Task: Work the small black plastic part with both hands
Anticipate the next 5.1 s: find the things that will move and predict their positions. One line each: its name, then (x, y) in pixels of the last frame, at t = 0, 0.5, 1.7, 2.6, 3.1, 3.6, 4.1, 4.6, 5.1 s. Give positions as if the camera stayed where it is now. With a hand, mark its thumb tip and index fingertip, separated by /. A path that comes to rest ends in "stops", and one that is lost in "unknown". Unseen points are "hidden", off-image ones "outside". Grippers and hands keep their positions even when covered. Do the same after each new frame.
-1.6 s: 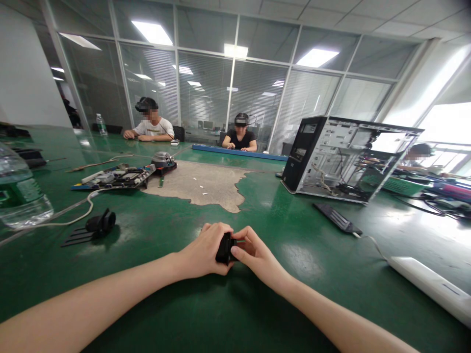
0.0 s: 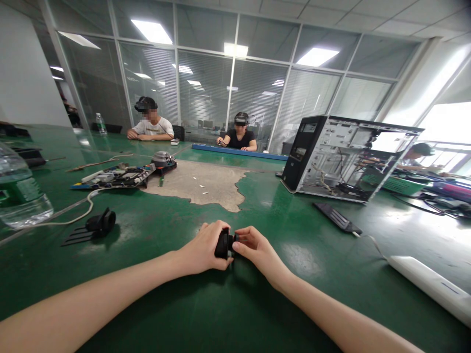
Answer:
right hand: (233, 245)/(237, 238) (225, 256)/(233, 244) (230, 251)/(236, 243) (230, 258)/(234, 246) (230, 248)/(233, 241) (230, 251)/(232, 244) stops

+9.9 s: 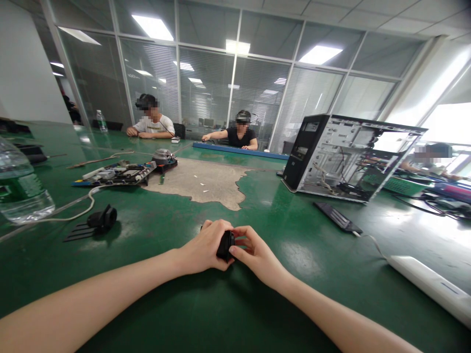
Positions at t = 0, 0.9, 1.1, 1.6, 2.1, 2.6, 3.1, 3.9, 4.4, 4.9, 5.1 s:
left hand: (230, 260)/(234, 234) (227, 260)/(234, 233) (229, 260)/(234, 232) (228, 259)/(234, 233) (228, 260)/(234, 233) (228, 260)/(233, 234) (233, 246)/(235, 234) (233, 237)/(234, 226) (228, 257)/(233, 225) (236, 259)/(236, 228) (239, 266)/(239, 231)
right hand: (230, 248)/(234, 238) (230, 254)/(234, 242) (231, 248)/(235, 240) (231, 252)/(234, 243) (231, 252)/(235, 243) (230, 256)/(235, 242) (231, 252)/(233, 240) (228, 246)/(235, 238) (232, 239)/(241, 233) (237, 239)/(241, 236) (237, 244)/(239, 243)

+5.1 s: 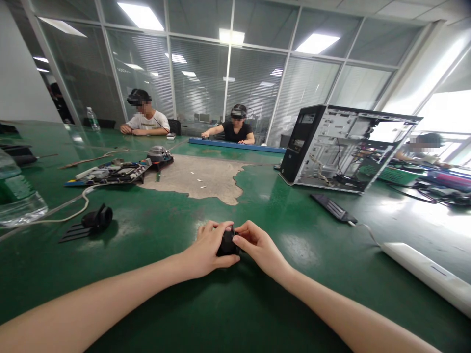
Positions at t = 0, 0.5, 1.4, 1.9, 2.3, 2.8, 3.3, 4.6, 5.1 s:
right hand: (234, 237)/(237, 237) (235, 242)/(236, 236) (236, 254)/(239, 237) (236, 249)/(239, 238) (236, 245)/(239, 237) stops

